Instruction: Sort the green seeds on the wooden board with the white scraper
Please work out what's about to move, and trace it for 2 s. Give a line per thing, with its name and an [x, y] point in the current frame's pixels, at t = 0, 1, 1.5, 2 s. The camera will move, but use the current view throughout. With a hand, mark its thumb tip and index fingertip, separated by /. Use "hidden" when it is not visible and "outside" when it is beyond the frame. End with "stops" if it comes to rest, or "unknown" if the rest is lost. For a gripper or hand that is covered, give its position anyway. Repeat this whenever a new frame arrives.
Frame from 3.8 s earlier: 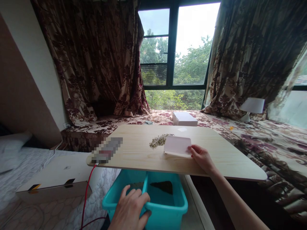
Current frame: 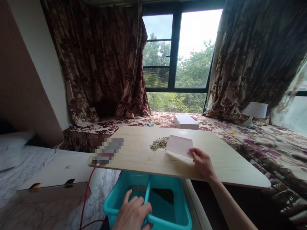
left hand: [144, 221]/[149, 217] [146, 211]/[147, 213] [145, 216]/[147, 213] [148, 213]/[147, 214]

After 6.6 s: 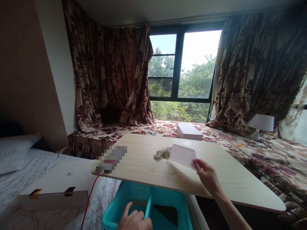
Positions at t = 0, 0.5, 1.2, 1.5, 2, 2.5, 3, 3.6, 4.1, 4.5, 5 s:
white plastic scraper: [183, 156] [181, 158] [180, 159] [179, 158] [176, 162] [178, 164] [181, 167] [189, 156] [186, 160] [185, 161] [181, 166]
teal two-compartment bin: [148, 213] [147, 213] [146, 213] [145, 211] [141, 209] [141, 210] [143, 211] [167, 220] [168, 221] [168, 221] [170, 217]
right hand: [193, 161]/[189, 160] [191, 162]/[188, 161] [191, 163]/[188, 163] [190, 163]/[187, 163] [188, 165]/[185, 166] [190, 166]/[188, 167] [195, 171]/[193, 172] [200, 163]/[197, 162] [196, 165]/[193, 165] [196, 166]/[193, 165] [193, 171]/[190, 172]

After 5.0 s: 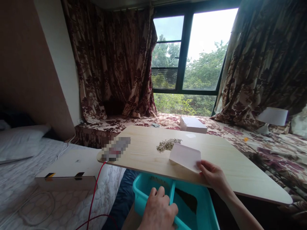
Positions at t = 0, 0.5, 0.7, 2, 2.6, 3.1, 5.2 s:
white plastic scraper: [185, 158] [181, 167] [189, 150] [185, 154] [181, 159] [176, 155] [185, 149]
left hand: [173, 224]/[172, 215] [179, 223]/[174, 213] [177, 223]/[173, 213] [176, 223]/[173, 211] [176, 222]/[172, 210] [174, 221]/[171, 210] unknown
right hand: [197, 163]/[194, 163] [196, 171]/[193, 170] [200, 158]/[197, 157] [197, 159]/[193, 158] [194, 166]/[192, 166] [188, 160]/[184, 160] [196, 153]/[193, 154]

